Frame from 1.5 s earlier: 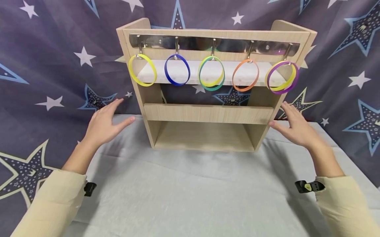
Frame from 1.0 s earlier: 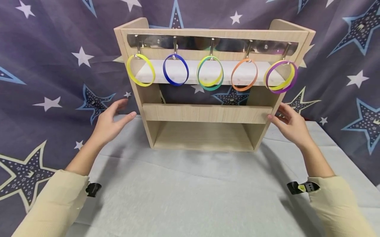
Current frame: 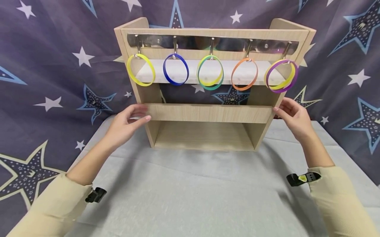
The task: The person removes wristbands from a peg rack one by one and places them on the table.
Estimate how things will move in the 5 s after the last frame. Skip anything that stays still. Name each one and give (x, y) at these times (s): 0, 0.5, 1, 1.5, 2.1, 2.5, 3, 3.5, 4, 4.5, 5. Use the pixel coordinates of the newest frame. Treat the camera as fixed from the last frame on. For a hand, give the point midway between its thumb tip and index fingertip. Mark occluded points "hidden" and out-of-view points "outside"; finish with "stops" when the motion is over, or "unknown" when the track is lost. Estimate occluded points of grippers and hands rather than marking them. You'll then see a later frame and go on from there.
left hand: (146, 111) (158, 111) (178, 112) (199, 113) (218, 110) (230, 108) (244, 106) (254, 102) (262, 97) (269, 91) (271, 89)

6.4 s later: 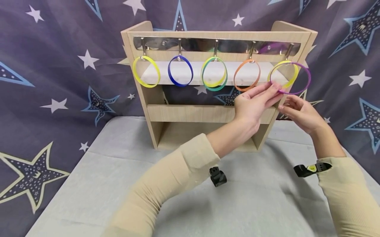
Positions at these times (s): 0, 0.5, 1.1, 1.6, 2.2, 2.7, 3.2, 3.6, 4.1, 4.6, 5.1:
purple wristband: (290, 78) (290, 101) (280, 124) (268, 143) (256, 157) (256, 163) (257, 166) stops
left hand: (273, 82) (272, 100) (264, 120) (254, 138) (244, 153) (244, 159) (246, 162) (245, 162) (244, 156) (246, 141) (260, 127)

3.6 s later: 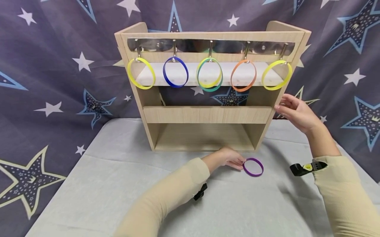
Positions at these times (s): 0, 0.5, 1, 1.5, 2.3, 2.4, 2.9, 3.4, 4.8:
yellow wristband: (277, 75) (277, 75) (277, 75) (277, 75) (277, 75) (277, 75) (277, 75) (277, 75) (287, 90)
left hand: (243, 162) (241, 156) (243, 141) (257, 126) (263, 96) (262, 95) (266, 92) (267, 90) (269, 91)

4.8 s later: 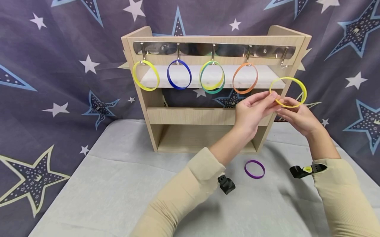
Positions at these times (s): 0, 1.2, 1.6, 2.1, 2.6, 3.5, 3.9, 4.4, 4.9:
yellow wristband: (288, 92) (267, 127) (265, 147) (255, 153) (242, 158) (236, 168) stops
left hand: (271, 94) (253, 125) (253, 141) (244, 148) (232, 153) (227, 163) (226, 163) (224, 162) (221, 159)

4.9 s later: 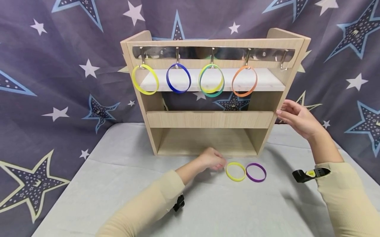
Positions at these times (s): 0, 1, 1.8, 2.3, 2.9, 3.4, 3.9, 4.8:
orange wristband: (245, 81) (245, 81) (245, 81) (245, 81) (247, 82) (249, 80) (259, 81) (261, 126)
left hand: (222, 162) (230, 135) (234, 106) (233, 94) (239, 94) (239, 91) (245, 89) (248, 125)

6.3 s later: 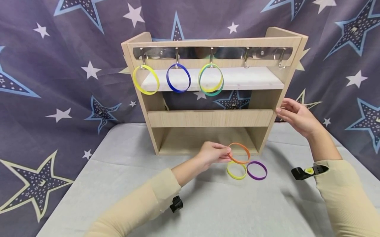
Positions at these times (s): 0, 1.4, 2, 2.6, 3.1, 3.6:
orange wristband: (239, 153) (218, 169) stops
left hand: (227, 149) (207, 165) (208, 166) (205, 166) (203, 164) (203, 151)

